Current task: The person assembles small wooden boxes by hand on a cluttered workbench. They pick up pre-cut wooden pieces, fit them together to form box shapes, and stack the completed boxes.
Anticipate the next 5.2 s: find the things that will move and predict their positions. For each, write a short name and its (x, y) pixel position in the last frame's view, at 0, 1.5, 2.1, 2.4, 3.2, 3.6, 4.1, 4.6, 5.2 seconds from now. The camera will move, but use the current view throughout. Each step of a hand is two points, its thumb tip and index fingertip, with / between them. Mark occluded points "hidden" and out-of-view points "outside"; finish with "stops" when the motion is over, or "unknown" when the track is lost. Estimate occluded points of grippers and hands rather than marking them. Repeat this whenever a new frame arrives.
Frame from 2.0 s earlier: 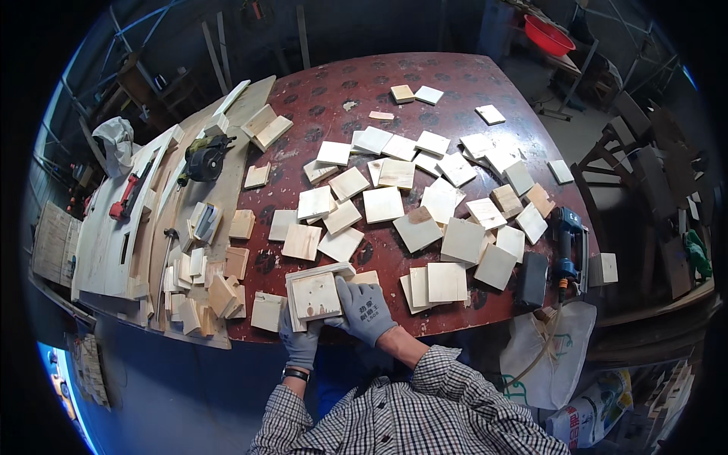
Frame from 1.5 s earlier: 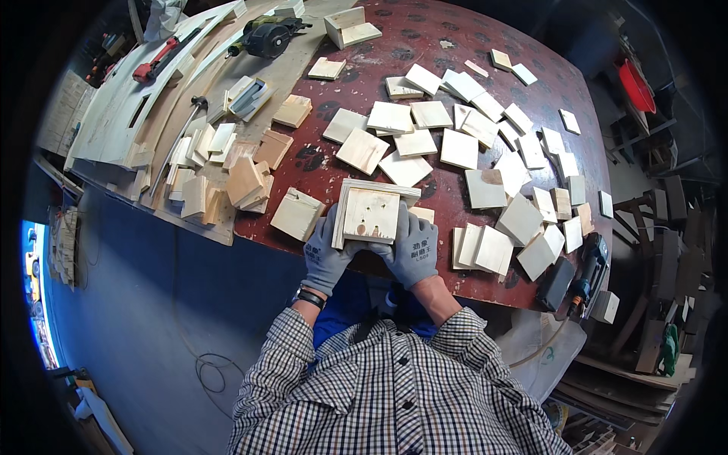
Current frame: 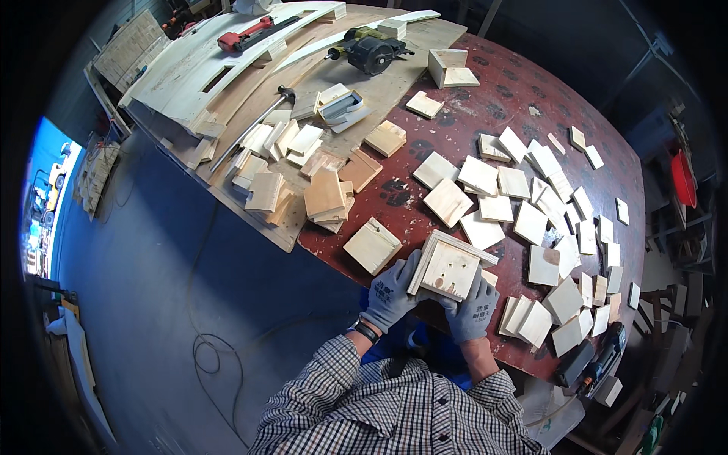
pale wooden square with dark knots: (450, 271) (449, 265) (442, 256) (441, 255) (445, 258) (440, 258) (442, 265) (526, 266) (520, 284)
left hand: (431, 290)/(416, 252) (421, 275)/(407, 241) (395, 249)/(384, 228) (398, 250)/(387, 228) (397, 253)/(387, 234) (408, 266)/(392, 237) (421, 278)/(404, 241) (412, 272)/(392, 234) (401, 267)/(385, 237)
right hand: (436, 297)/(477, 265) (442, 279)/(469, 250) (425, 264)/(448, 247) (429, 262)/(447, 247) (429, 266)/(446, 249) (433, 272)/(452, 243) (447, 286)/(460, 255) (512, 274)/(531, 263) (583, 327)/(597, 321)

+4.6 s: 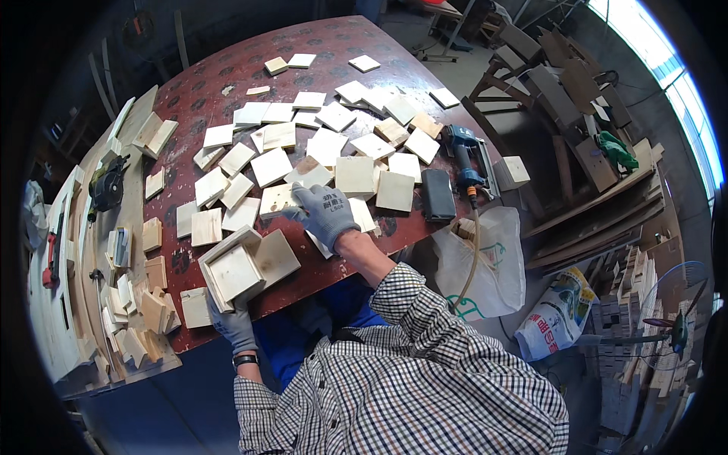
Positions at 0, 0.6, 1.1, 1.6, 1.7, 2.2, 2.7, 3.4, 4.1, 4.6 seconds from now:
pale wooden square with dark knots: (280, 201) (293, 216) stops
orange-brown notched wooden block: (427, 125) (427, 125) (416, 118) (420, 122) (416, 117) (351, 140) (242, 270) (232, 272) stops
left hand: (242, 293)/(210, 286) (235, 298)/(209, 292) (236, 311)/(208, 307) (245, 309)/(212, 301) (245, 307)/(211, 300) (249, 295)/(217, 287) (251, 286)/(216, 280) (248, 288)/(217, 280) stops
right hand: (285, 216)/(293, 191) (407, 169)/(414, 151) (411, 123)/(427, 125) (408, 129)/(429, 123) (407, 125)/(430, 117) (363, 171)/(365, 112) (266, 281)/(222, 237) (251, 302)/(244, 239) (247, 294)/(251, 237) (243, 296)/(244, 243)

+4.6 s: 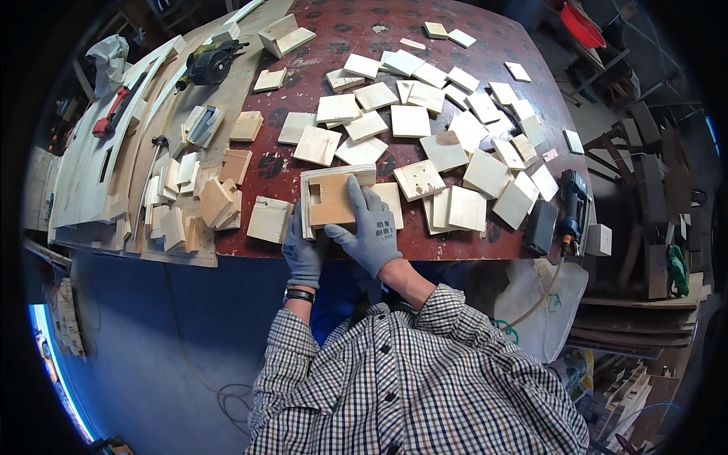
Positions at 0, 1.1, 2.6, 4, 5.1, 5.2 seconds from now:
orange-brown notched wooden block: (331, 199) (323, 199) (555, 159) stops
striped tan notched wooden block: (524, 150) (524, 150) (519, 152) (340, 201) stops
left hand: (329, 226)/(300, 202) (324, 225)/(296, 205) (297, 240)/(274, 224) (340, 226)/(304, 199) stops
right hand: (329, 229)/(357, 179) (331, 229)/(334, 186) (524, 150)/(528, 152) (356, 222)/(367, 178) (347, 232)/(366, 174) (346, 233)/(369, 174)

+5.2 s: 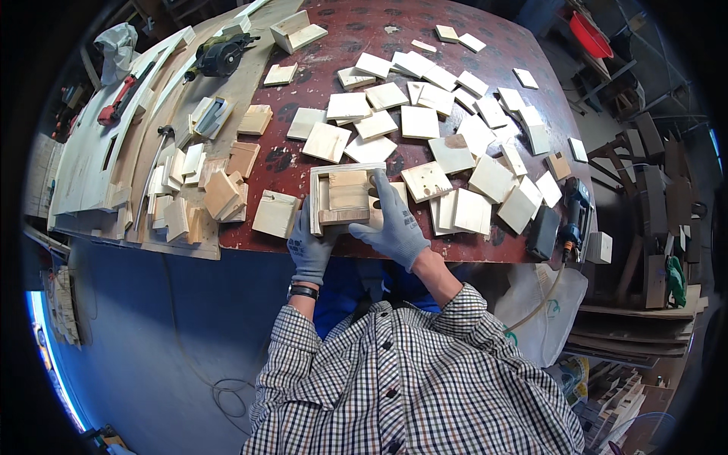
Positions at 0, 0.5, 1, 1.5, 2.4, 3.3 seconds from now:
left hand: (342, 223)/(309, 199) (337, 225)/(303, 201) (326, 231)/(294, 207) (327, 230)/(300, 208) (344, 228)/(309, 201) (349, 225)/(313, 197)
right hand: (353, 230)/(378, 172) (344, 231)/(378, 182) (341, 230)/(365, 188) (335, 240)/(369, 182) (350, 231)/(352, 187) (354, 228)/(356, 185)

